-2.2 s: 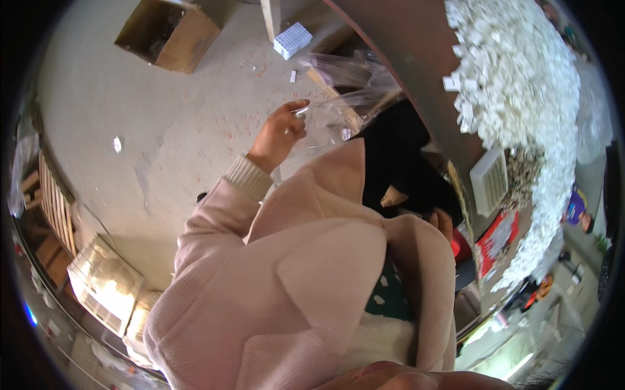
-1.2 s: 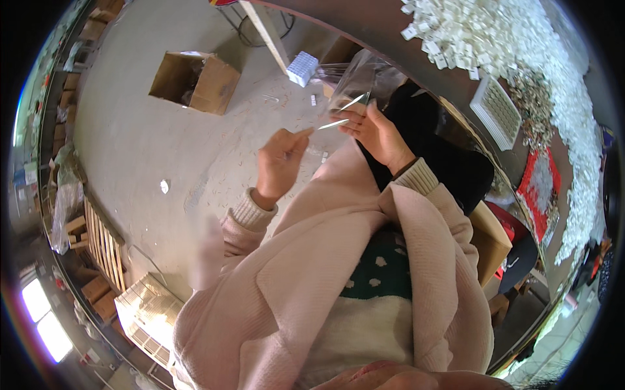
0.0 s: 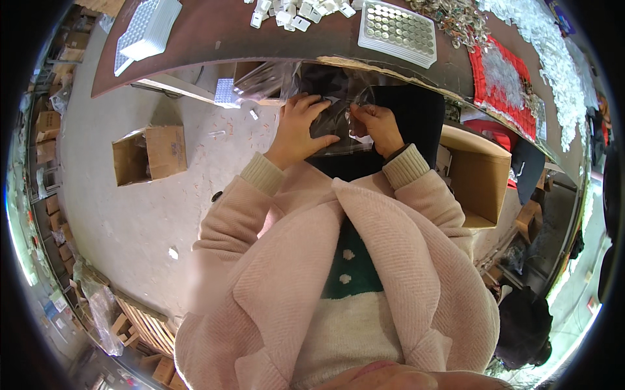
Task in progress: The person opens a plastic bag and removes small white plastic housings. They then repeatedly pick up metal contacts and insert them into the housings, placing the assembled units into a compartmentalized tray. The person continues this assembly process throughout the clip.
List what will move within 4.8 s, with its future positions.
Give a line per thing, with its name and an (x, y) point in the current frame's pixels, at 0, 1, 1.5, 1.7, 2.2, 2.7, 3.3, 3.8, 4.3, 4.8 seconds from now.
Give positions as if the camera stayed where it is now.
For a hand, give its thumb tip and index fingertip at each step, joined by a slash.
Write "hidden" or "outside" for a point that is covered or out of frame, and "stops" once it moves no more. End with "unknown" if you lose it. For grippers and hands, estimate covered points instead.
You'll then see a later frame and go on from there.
clear plastic bag: (337, 119) (318, 113) (290, 105) (274, 111) (297, 110) (302, 127) (295, 131) (299, 128) (285, 124) (259, 119)
left hand: (332, 138)/(328, 103) (273, 128)/(272, 110) (211, 125)/(217, 120) (203, 121)/(208, 114) (242, 129)/(244, 120) (245, 158)/(254, 156) (215, 131)/(222, 129) (279, 152)/(288, 139) (299, 161)/(298, 164) (292, 165)/(290, 165)
right hand: (351, 107)/(350, 119) (358, 106)/(358, 105) (338, 114)/(336, 103) (323, 134)/(326, 131) (333, 114)/(333, 104) (348, 94)/(350, 121) (371, 95)/(357, 109) (367, 93)/(356, 98) (319, 154)/(309, 144) (303, 137)/(295, 125)

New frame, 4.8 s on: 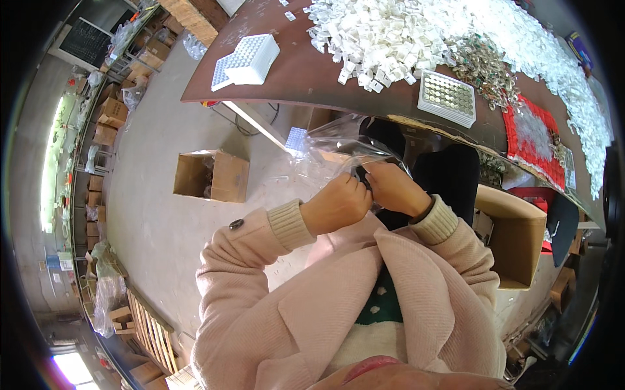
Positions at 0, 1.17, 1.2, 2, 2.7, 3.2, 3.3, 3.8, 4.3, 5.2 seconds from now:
clear plastic bag: (337, 156) (314, 165) (312, 155) (301, 50) (301, 46) (308, 45) stops
left hand: (356, 201)/(355, 200) (307, 178)/(261, 160) (314, 173)/(261, 154) (351, 65)/(336, 67) (338, 54)/(327, 56) (359, 42)/(359, 35) (368, 76)/(369, 69) (338, 83)/(333, 77) (351, 98)/(351, 94) (407, 124)/(412, 119)
right hand: (367, 180)/(362, 170) (333, 165)/(324, 121) (334, 153)/(325, 108) (312, 44)/(301, 32) (328, 35)/(309, 35) (373, 11)/(361, 6) (422, 32)/(408, 23) (404, 115)/(397, 105) (396, 116)/(389, 93) (487, 108)/(488, 99)

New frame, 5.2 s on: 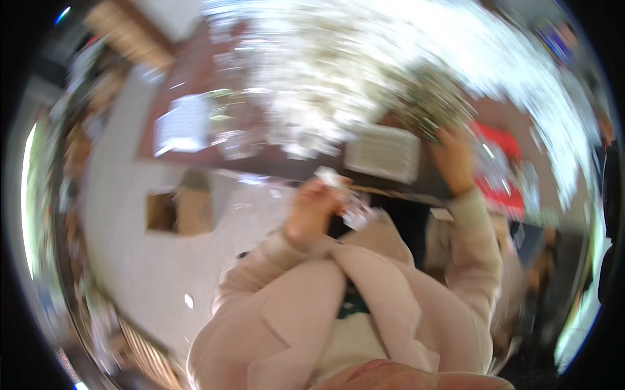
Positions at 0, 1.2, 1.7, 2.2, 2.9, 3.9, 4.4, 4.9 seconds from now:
white hinged plastic housing: (329, 178) (278, 184) (390, 182) (368, 176) (365, 178) (355, 168) (358, 170) (337, 167)
metal contact with ring: hidden hidden (400, 211) (388, 189) (374, 189) (362, 182) (365, 188) (344, 192)
left hand: (337, 191)/(343, 182) (293, 192)/(292, 189) (390, 193)/(402, 180) (372, 190)/(370, 174) (364, 193)/(360, 178) (357, 187)/(348, 174) (355, 189)/(347, 177) (332, 178)/(331, 171)
right hand: (436, 144)/(438, 133) (424, 69)/(411, 56) (411, 196)/(420, 181) (396, 193)/(398, 182) (381, 196)/(379, 186) (365, 195)/(368, 182) (371, 194)/(377, 179) (393, 191)/(394, 180)

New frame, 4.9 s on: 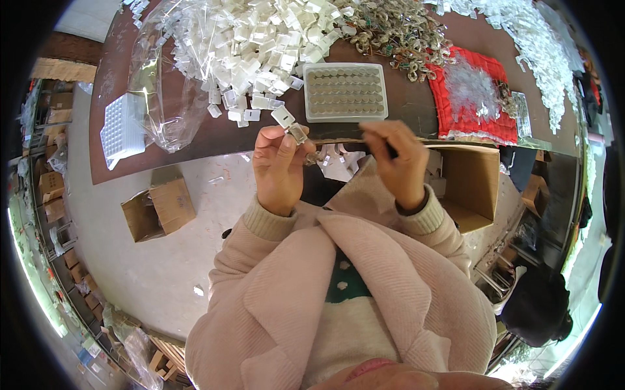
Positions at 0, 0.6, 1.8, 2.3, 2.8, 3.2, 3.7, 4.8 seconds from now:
white hinged plastic housing: (290, 125) (331, 124) (333, 124) (336, 123) (329, 127) (333, 141) (327, 140) (345, 149)
metal contact with ring: (307, 152) (338, 153) (337, 153) (338, 155) (332, 156) (333, 165) (326, 164) (339, 166)
left hand: (287, 140)/(285, 131) (320, 136)/(321, 123) (324, 138)/(324, 127) (325, 137)/(328, 126) (316, 142)/(322, 132) (316, 138)/(325, 136) (314, 127)/(331, 117) (333, 143)/(340, 141)
right hand: (367, 137)/(366, 125) (381, 111)/(378, 100) (374, 114)/(370, 99) (352, 132)/(350, 122) (348, 146)/(346, 128) (339, 135)/(340, 123) (337, 148)/(333, 139) (449, 123)/(450, 118)

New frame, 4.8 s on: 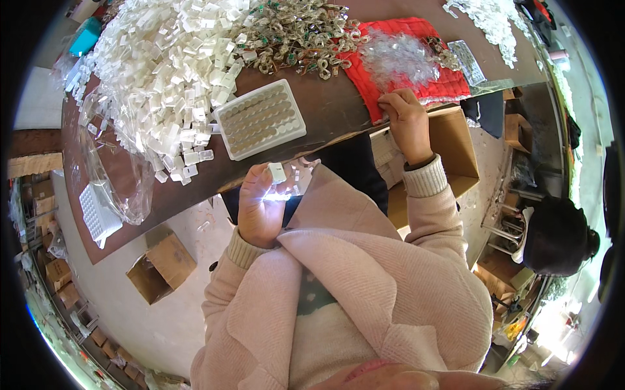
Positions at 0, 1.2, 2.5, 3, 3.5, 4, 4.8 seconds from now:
white hinged plastic housing: (276, 174) (273, 178) (184, 260) (196, 208) (204, 201) hidden hidden
metal contact with ring: (276, 192) (277, 195) (193, 266) (208, 223) (218, 218) (237, 210) (240, 206)
white hinged plastic housing: hidden hidden hidden (199, 160) (202, 172) (220, 177) (225, 172)
left hand: (263, 173)/(270, 168) (259, 182)/(261, 169) (172, 261)/(182, 257) (184, 215)/(191, 193) (200, 200)/(199, 184) (217, 186)/(227, 174) (222, 184)/(231, 169)
right hand: (385, 104)/(383, 98) (283, 169)/(275, 169) (201, 235)/(185, 234) (214, 167)/(205, 162) (215, 171)/(208, 169) (314, 81)/(303, 74) (338, 26)/(331, 19)

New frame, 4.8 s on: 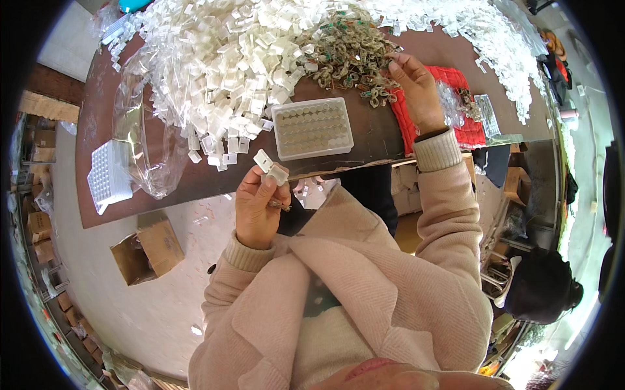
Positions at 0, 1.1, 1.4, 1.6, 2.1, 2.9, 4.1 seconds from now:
white hinged plastic housing: (270, 168) (278, 169) (278, 169) (280, 172) (267, 162) (263, 163) (289, 158)
metal contact with ring: (389, 58) (301, 165) (290, 175) (290, 179) (274, 176) (275, 179) (292, 175)
left hand: (267, 178)/(276, 167) (282, 181)/(274, 164) (286, 185)/(275, 169) (288, 187)/(277, 170) (276, 183)/(261, 175) (265, 182)/(256, 175) (281, 177)/(282, 165)
right hand: (396, 63)/(390, 55) (311, 176)/(308, 159) (303, 180)/(298, 169) (301, 185)/(295, 174) (291, 190)/(279, 172) (284, 189)/(280, 174) (308, 173)/(301, 164)

